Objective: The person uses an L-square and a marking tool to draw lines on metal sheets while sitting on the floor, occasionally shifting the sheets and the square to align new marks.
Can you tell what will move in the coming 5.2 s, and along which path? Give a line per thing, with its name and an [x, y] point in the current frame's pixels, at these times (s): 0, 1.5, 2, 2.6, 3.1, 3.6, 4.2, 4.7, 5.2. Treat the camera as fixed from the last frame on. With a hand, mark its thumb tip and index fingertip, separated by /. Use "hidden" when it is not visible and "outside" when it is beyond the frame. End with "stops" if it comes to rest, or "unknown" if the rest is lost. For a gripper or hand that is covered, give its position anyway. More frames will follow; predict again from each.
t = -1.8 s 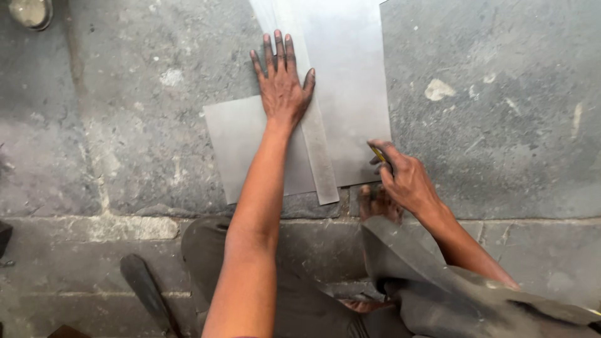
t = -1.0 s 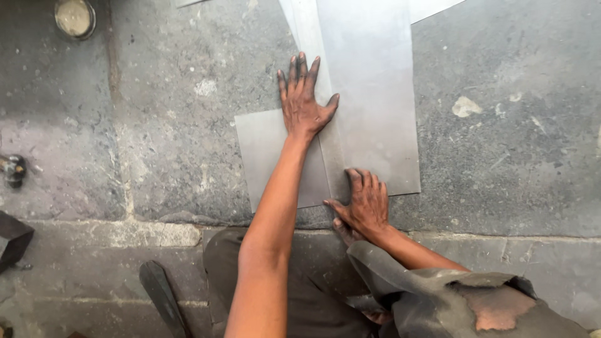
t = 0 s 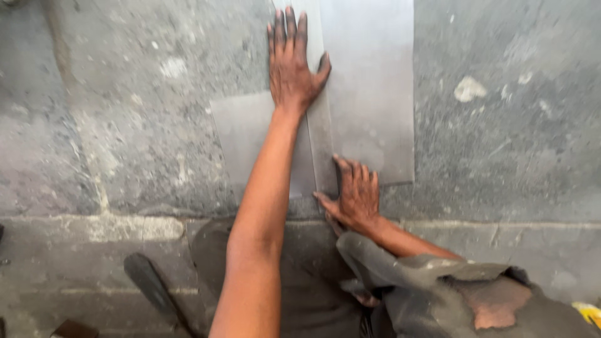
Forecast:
steel L-square: [318, 99] [320, 106] [321, 103] [317, 103] [300, 99] [274, 63] [251, 147] [264, 170] [315, 187]
L-shaped metal sheet: [347, 99] [347, 99] [347, 99] [347, 99] [347, 99] [346, 56] [351, 104] [294, 157] [318, 128]
small yellow marking tool: hidden hidden [372, 8] [335, 128] [448, 130] [432, 140] hidden hidden hidden
left hand: [324, 53]/[301, 12] [326, 54]/[304, 21] [325, 53]/[305, 11] [315, 44]/[302, 8] [292, 63]/[280, 21] [312, 185]/[276, 167] [264, 309]/[233, 279] [259, 315]/[228, 312] [260, 308]/[226, 303]
right hand: [318, 195]/[338, 155] [320, 197]/[340, 156] [374, 14]/[370, 8] [344, 129]/[342, 125] [448, 135]/[444, 118] [413, 140]/[424, 135] [400, 180]/[402, 174] [393, 83]/[405, 61] [442, 37]/[467, 15]

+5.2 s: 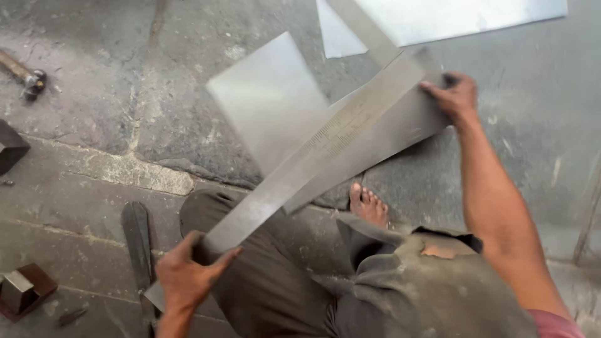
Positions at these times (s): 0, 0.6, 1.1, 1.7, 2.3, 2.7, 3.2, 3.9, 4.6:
steel L-square: [308, 160] [328, 128] [341, 112] [341, 119] [340, 121] [340, 121] [340, 122] [326, 120] [332, 122]
L-shaped metal sheet: [319, 131] [336, 105] stops
small yellow marking tool: hidden [479, 158] [473, 165] [440, 154] [429, 152] [419, 184] [427, 155] [422, 171] [365, 139]
left hand: [237, 248]/[208, 241] [311, 142]/[287, 125] [320, 118]/[308, 97] [320, 126]/[306, 107] [320, 128]/[306, 109] [319, 127]/[306, 109] [319, 129]/[305, 111] [305, 128]/[292, 107] [307, 129]/[294, 108]
right hand: [421, 88]/[441, 80] [476, 157]/[480, 149] [468, 164]/[468, 159] [432, 154]/[438, 150] [429, 154]/[431, 152] [421, 180]/[424, 175] [425, 159]/[429, 158] [417, 172]/[419, 164] [360, 141]/[364, 135]

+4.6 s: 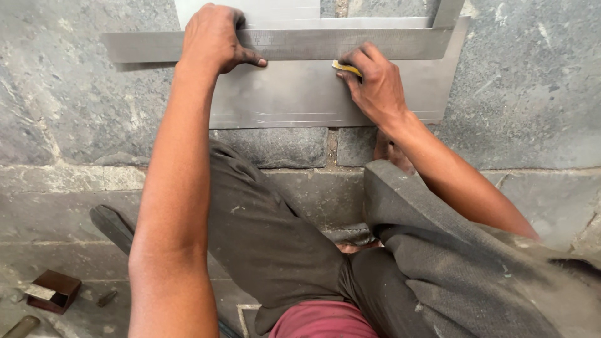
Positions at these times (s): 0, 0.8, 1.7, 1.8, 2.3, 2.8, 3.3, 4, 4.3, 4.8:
steel L-square: [296, 45] [297, 41] [305, 45] [303, 44] [321, 70] [318, 87] [311, 88] [310, 88] [308, 89] [293, 115]
small yellow marking tool: [347, 68] [336, 66] [340, 94] [345, 92] [464, 102] [477, 116] [433, 111] [434, 109] [425, 105] [479, 123]
left hand: [264, 65]/[237, 36] [264, 62]/[236, 34] [269, 65]/[243, 35] [269, 65]/[243, 36] [288, 91]/[271, 63] [289, 103]/[270, 79] [287, 107]/[268, 83] [287, 107]/[269, 81] [286, 109]/[266, 84] [269, 101]/[242, 106]
right hand: [340, 72]/[344, 63] [328, 71]/[333, 63] [331, 102]/[331, 94] [338, 98]/[336, 87] [452, 101]/[461, 91] [470, 115]/[476, 107] [425, 113]/[429, 105] [427, 110]/[430, 102] [425, 109]/[426, 106] [481, 123]/[479, 115]

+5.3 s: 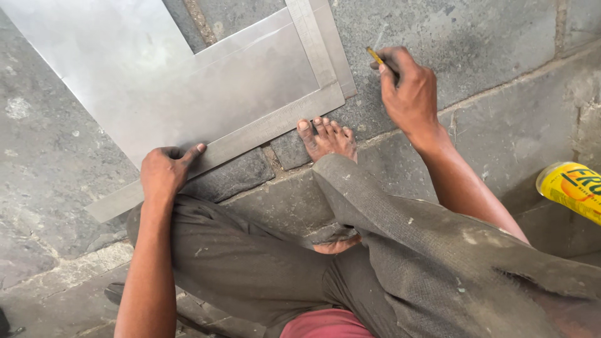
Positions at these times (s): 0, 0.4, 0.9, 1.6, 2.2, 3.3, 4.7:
steel L-square: [235, 143] [234, 144] [231, 142] [218, 131] [215, 123] [223, 118] [215, 118]
small yellow marking tool: [377, 59] [332, 17] [353, 83] [385, 83] [377, 95] [260, 118] [268, 144]
left hand: [203, 149]/[184, 164] [204, 146]/[184, 156] [202, 141]/[182, 149] [194, 134]/[177, 141] [201, 145]/[173, 129] [206, 142]/[178, 123] [201, 139]/[176, 120]
right hand: [384, 61]/[380, 52] [339, 24]/[329, 4] [360, 90]/[345, 72] [390, 94]/[386, 77] [371, 98]/[375, 85] [269, 118]/[268, 120] [276, 144]/[274, 134]

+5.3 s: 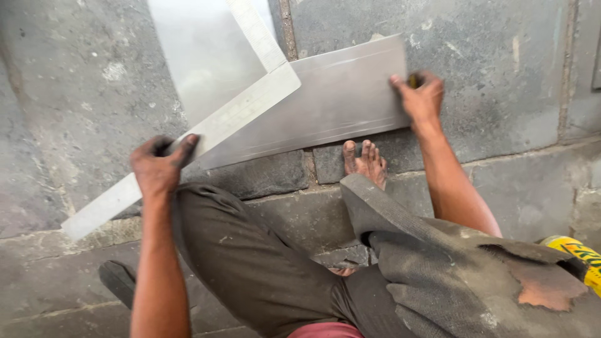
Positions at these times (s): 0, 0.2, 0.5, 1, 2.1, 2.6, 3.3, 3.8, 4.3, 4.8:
steel L-square: [207, 134] [213, 153] [239, 150] [253, 146] [240, 153] [242, 154] [240, 155] [237, 149] [194, 141] [192, 98]
L-shaped metal sheet: [268, 80] [313, 74] [342, 63] stops
small yellow marking tool: [412, 82] [463, 83] [461, 97] [397, 98] [384, 121] [381, 102] [377, 105] [358, 151] [449, 123] [410, 40]
left hand: [192, 141]/[178, 153] [219, 146]/[198, 151] [260, 140]/[237, 138] [268, 139]/[245, 143] [257, 144]/[235, 147] [257, 145]/[236, 148] [257, 142]/[235, 143] [257, 141]/[234, 144] [214, 122]/[192, 127] [179, 92]/[174, 109]
right hand: [396, 80]/[411, 80] [443, 78]/[455, 82] [459, 97]/[461, 87] [401, 107]/[400, 95] [389, 131]/[388, 118] [383, 109]/[381, 88] [379, 113]/[372, 95] [366, 152]/[355, 139] [451, 133]/[449, 111] [392, 47]/[397, 34]

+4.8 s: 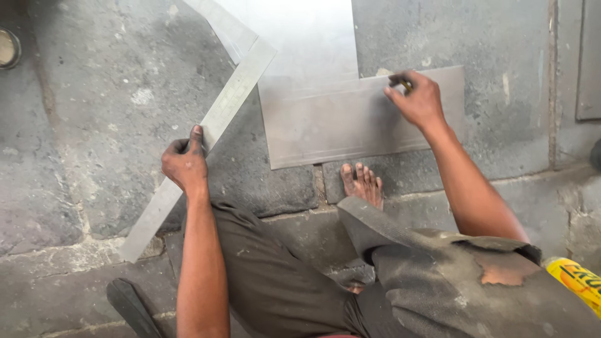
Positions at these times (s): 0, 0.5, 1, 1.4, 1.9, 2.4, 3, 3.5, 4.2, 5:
steel L-square: [208, 134] [198, 116] [187, 109] [185, 112] [176, 117] [172, 118] [194, 144] [239, 130] [261, 132] [268, 144]
L-shaped metal sheet: [336, 89] [332, 75] [342, 88] [353, 91] outside outside [278, 109] [274, 113] [279, 125] [279, 125]
small yellow marking tool: [405, 84] [392, 66] [378, 46] [398, 54] outside [363, 74] [390, 108] [400, 101] [414, 89] [390, 54]
left hand: [198, 129]/[192, 144] [182, 119]/[182, 138] [172, 119]/[176, 137] [170, 118]/[172, 138] [162, 123]/[170, 141] [157, 128]/[166, 148] [176, 140]/[170, 154] [247, 118]/[227, 124] [265, 120]/[245, 123] [275, 130]/[256, 141]
right hand: [388, 90]/[393, 80] [347, 35]/[357, 44] [358, 42]/[369, 53] [377, 47]/[389, 63] outside [342, 88]/[352, 58] [375, 118]/[377, 105] [361, 125]/[365, 99] [414, 92]/[408, 82] [397, 59]/[391, 49]

